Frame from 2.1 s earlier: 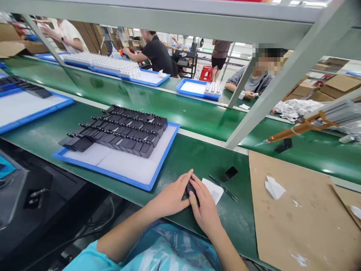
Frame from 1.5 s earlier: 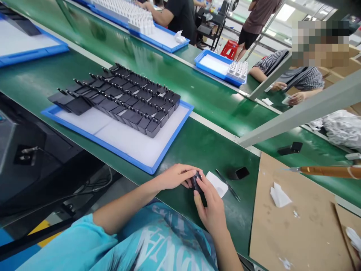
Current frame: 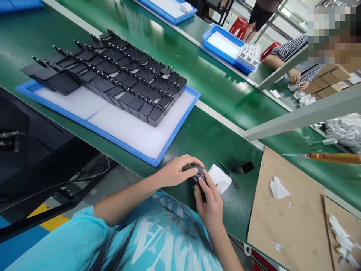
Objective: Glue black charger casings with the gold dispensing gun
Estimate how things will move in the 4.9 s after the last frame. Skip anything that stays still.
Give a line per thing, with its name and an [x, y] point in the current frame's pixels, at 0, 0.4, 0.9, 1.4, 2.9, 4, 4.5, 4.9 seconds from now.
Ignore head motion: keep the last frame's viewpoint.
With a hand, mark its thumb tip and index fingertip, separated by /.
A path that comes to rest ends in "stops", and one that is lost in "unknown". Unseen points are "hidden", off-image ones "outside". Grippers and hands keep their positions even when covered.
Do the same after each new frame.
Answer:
black charger casing: [199, 175] [200, 180] [202, 182] [195, 186] [96, 116] [73, 89] stops
black charger casing: [291, 144] [291, 144] [291, 144] [291, 144] [291, 144] [207, 93] [191, 158] [194, 154]
left hand: [197, 169]/[204, 168] [199, 172]/[204, 173] [196, 159]/[203, 162] [191, 152]/[196, 153] [107, 125]/[100, 103] [105, 135]/[89, 118] [199, 181]/[199, 153] [210, 178]/[218, 167]
right hand: [198, 189]/[199, 177] [198, 190]/[198, 178] [201, 194]/[203, 184] [198, 197]/[197, 186] [199, 167]/[197, 152] [207, 97]/[210, 92] [207, 173]/[207, 163] outside

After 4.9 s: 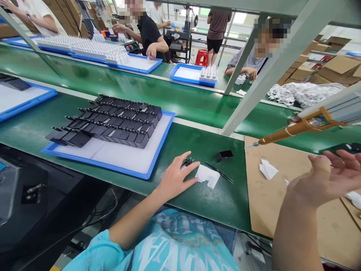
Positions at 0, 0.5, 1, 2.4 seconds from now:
gold dispensing gun: [293, 130] [293, 130] [293, 130] [290, 163]
black charger casing: [187, 163] [183, 167] [189, 178] [185, 167]
left hand: [195, 176]/[198, 164] [192, 167]/[198, 162] [198, 168]/[203, 164] [181, 174]/[191, 152]
right hand: [313, 158]/[353, 153] [273, 144]/[293, 131] [269, 137]/[286, 124] [252, 163]/[260, 146]

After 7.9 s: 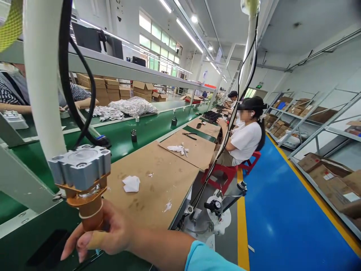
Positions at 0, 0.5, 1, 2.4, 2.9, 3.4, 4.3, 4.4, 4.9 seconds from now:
gold dispensing gun: [90, 207] [106, 187] [120, 161] [102, 146] stops
black charger casing: hidden hidden hidden [32, 179] hidden hidden [13, 181] outside outside
right hand: [74, 254]/[72, 220] [74, 236]/[92, 202] [98, 205]/[110, 179] [101, 195]/[117, 158] unknown

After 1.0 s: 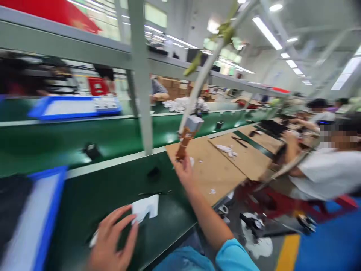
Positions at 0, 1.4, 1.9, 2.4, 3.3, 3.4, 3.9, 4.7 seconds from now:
gold dispensing gun: [185, 142] [181, 127] stops
black charger casing: [92, 153] [92, 153] [103, 157] [111, 159] [131, 162] stops
black charger casing: hidden [155, 135] hidden hidden [137, 135] [134, 135] [121, 163] [115, 170]
left hand: [134, 227]/[138, 219] [76, 172]/[70, 161] [45, 155]/[31, 155] [121, 165]/[116, 156] [140, 143]/[140, 135] [137, 142]/[136, 134] [121, 172]/[122, 155] [113, 240]/[102, 218]
right hand: [173, 163]/[179, 151] [178, 157]/[193, 137] unknown

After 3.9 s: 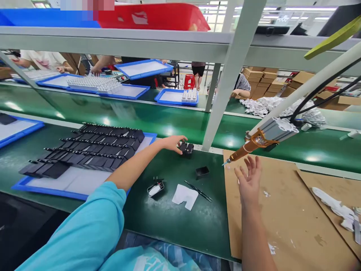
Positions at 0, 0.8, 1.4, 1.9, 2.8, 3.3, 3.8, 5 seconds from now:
gold dispensing gun: [252, 145] [252, 145] [235, 187] [195, 194] [190, 194] [183, 198] [196, 190] [211, 186]
black charger casing: [156, 190] [156, 188] [158, 205] [160, 212] [164, 210] [167, 212] [161, 199] [156, 202]
left hand: [180, 154]/[186, 140] [161, 197]/[161, 178] [161, 212]/[163, 195] [164, 218]/[163, 204] [169, 216]/[168, 201] [174, 217]/[173, 200] [165, 204]/[163, 194] [159, 204]/[165, 192]
right hand: [236, 167]/[257, 155] [243, 148]/[262, 140] [229, 188]/[223, 172] [199, 208]/[188, 179] [196, 206]/[184, 178] [191, 212]/[178, 187] [198, 201]/[193, 172] [215, 195]/[209, 171]

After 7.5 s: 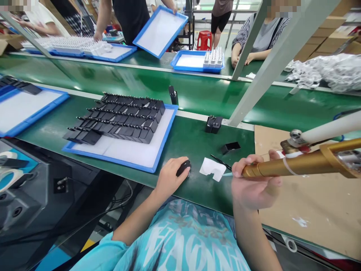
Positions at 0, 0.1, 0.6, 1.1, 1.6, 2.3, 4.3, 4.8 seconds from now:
left hand: [187, 168]/[190, 160] [189, 167]/[189, 161] [192, 168]/[198, 159] [191, 172]/[199, 167] [190, 175]/[199, 164] [194, 170]/[199, 163] [107, 85]/[89, 77] unknown

